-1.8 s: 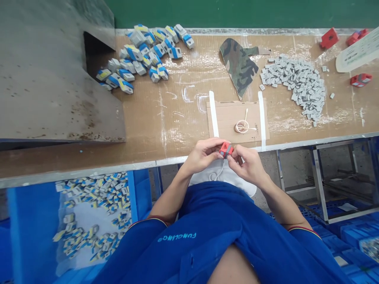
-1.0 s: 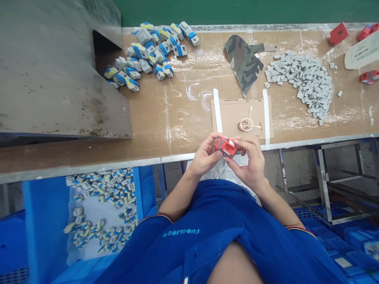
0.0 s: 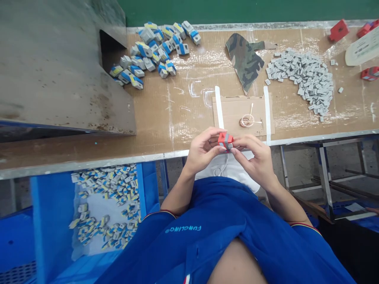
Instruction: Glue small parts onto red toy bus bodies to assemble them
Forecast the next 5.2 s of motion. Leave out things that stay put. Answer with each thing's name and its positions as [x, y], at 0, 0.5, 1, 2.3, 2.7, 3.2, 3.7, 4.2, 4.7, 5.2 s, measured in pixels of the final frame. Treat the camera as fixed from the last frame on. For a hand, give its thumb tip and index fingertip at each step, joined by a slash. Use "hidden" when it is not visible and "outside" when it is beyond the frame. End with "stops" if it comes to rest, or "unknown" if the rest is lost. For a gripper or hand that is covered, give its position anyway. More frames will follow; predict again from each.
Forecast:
left hand: [227, 150]/[226, 132] [227, 146]/[226, 135] [224, 146]/[225, 135] [223, 152]/[226, 140] [221, 153]/[223, 138] [230, 158]/[232, 136] [233, 150]/[237, 133] [234, 152]/[235, 137] [233, 149]/[234, 134] [233, 147]/[234, 133]
right hand: [231, 150]/[230, 149] [229, 146]/[230, 150] [227, 145]/[228, 150] [226, 149]/[229, 156] [225, 150]/[226, 152] [232, 152]/[231, 138] [235, 149]/[234, 144] [232, 145]/[230, 147] [255, 126]/[256, 118] [257, 116]/[256, 115]

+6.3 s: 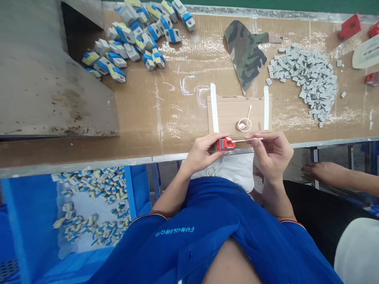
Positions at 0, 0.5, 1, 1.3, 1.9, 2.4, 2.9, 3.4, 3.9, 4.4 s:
red toy bus body: [226, 144] [226, 144] [226, 144] [226, 144] [225, 146] [226, 145] [225, 145] [223, 145] [198, 154] [174, 146]
cotton swab: [244, 140] [241, 143] [240, 143] [239, 142] [239, 144] [242, 147] [239, 147] [251, 126] stops
left hand: [228, 153]/[230, 136] [229, 154]/[229, 137] [230, 154]/[229, 137] [229, 154]/[230, 138] [229, 154]/[231, 138] [228, 153]/[232, 137] [226, 152]/[231, 139] [227, 154]/[228, 139] [203, 162]/[206, 144] [178, 163]/[184, 141]
right hand: [251, 141]/[255, 139] [244, 145]/[247, 141] [243, 145]/[246, 143] [241, 146]/[244, 144] [243, 147]/[243, 147] [244, 150]/[244, 150] [241, 152]/[241, 150] [252, 128]/[253, 120] [181, 28]/[193, 34] [165, 38]/[172, 45]

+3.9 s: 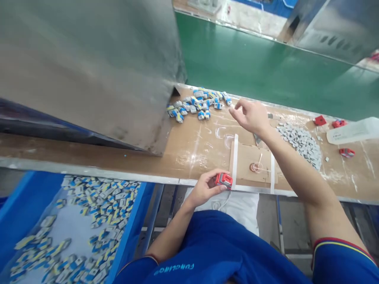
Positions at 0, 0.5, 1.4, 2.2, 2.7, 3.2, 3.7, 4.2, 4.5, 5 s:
red toy bus body: [224, 180] [210, 170] [240, 170] [238, 174] [249, 205] [248, 208] [243, 200] [246, 202] [249, 206] [248, 207]
grey, blue and yellow toy part: [219, 106] [220, 103] [253, 173] [246, 169] [253, 192] [252, 195] [249, 191] [250, 192] [251, 195] [252, 196]
left hand: [228, 187]/[230, 173] [213, 183]/[216, 168] [245, 183]/[245, 163] [243, 180]/[239, 166] [251, 219]/[256, 187] [248, 216]/[250, 189] [242, 201]/[243, 182] [241, 203]/[244, 183] [244, 212]/[243, 187] [243, 210]/[247, 189]
right hand: [231, 107]/[235, 109] [217, 107]/[218, 109] [253, 179]/[254, 168] [237, 183]/[250, 159] [248, 211]/[258, 191] [250, 215]/[258, 193] [231, 208]/[246, 178] [236, 210]/[248, 181] [241, 216]/[253, 186] [241, 220]/[253, 187]

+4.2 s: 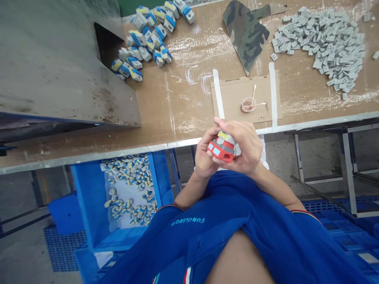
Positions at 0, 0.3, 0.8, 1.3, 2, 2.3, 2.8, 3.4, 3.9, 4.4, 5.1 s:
red toy bus body: [221, 150] [221, 153] [220, 155] [212, 145] [214, 149] [218, 153] [222, 152] [225, 150] [224, 148] [242, 145] [240, 143]
grey, blue and yellow toy part: [226, 138] [225, 141] [226, 141] [219, 133] [221, 140] [224, 143] [228, 141] [231, 142] [231, 138] [246, 133] [245, 133]
left hand: [211, 153]/[223, 130] [213, 162]/[220, 134] [212, 159]/[224, 135] [202, 147]/[217, 129] [201, 150]/[218, 131] [212, 152]/[221, 135] [218, 152]/[228, 135] [220, 150]/[233, 138] [218, 146]/[231, 136] [240, 150]/[248, 128] [237, 148]/[247, 128]
right hand: [208, 161]/[215, 124] [213, 166]/[216, 127] [212, 170]/[218, 130] [194, 158]/[207, 105] [198, 161]/[202, 124] [204, 169]/[207, 129] [209, 166]/[216, 127] [213, 166]/[223, 129] [212, 159]/[219, 127] [240, 161]/[241, 121] [239, 158]/[243, 125]

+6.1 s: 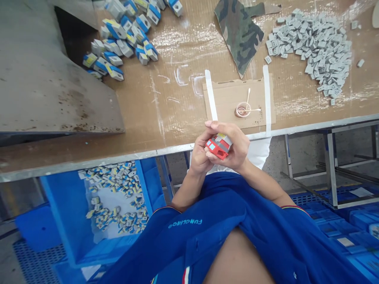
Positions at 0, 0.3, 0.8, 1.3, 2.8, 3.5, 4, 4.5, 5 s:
red toy bus body: [217, 148] [214, 146] [208, 134] [207, 135] [228, 175] [226, 201] [217, 186] [211, 168] [210, 168]
grey, blue and yellow toy part: [223, 139] [221, 137] [214, 126] [213, 126] [234, 162] [233, 189] [225, 175] [209, 158] [210, 153]
left hand: [213, 149]/[220, 130] [209, 147]/[215, 128] [204, 129]/[211, 128] [202, 128]/[211, 126] [220, 180]/[229, 151] [220, 207]/[225, 166] [213, 187]/[219, 154] [202, 179]/[220, 149] [190, 167]/[217, 159]
right hand: [204, 158]/[208, 129] [201, 156]/[205, 122] [192, 138]/[198, 113] [191, 139]/[197, 116] [203, 193]/[207, 149] [204, 221]/[205, 178] [200, 204]/[198, 166] [202, 171]/[186, 142] [209, 170]/[191, 142]

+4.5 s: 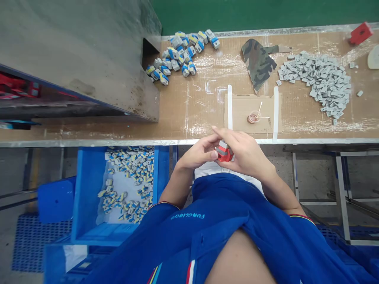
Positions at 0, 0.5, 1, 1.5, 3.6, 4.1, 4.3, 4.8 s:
red toy bus body: [223, 154] [223, 153] [222, 137] [225, 137] hidden hidden hidden hidden
grey, blue and yellow toy part: [223, 145] [225, 141] [230, 130] [229, 129] hidden hidden hidden hidden
left hand: [217, 156]/[232, 142] [210, 144]/[228, 151] [229, 142]/[227, 116] [230, 141]/[222, 111] unknown
right hand: [215, 157]/[208, 129] [222, 156]/[214, 127] [227, 149]/[231, 118] [226, 148]/[226, 143] unknown

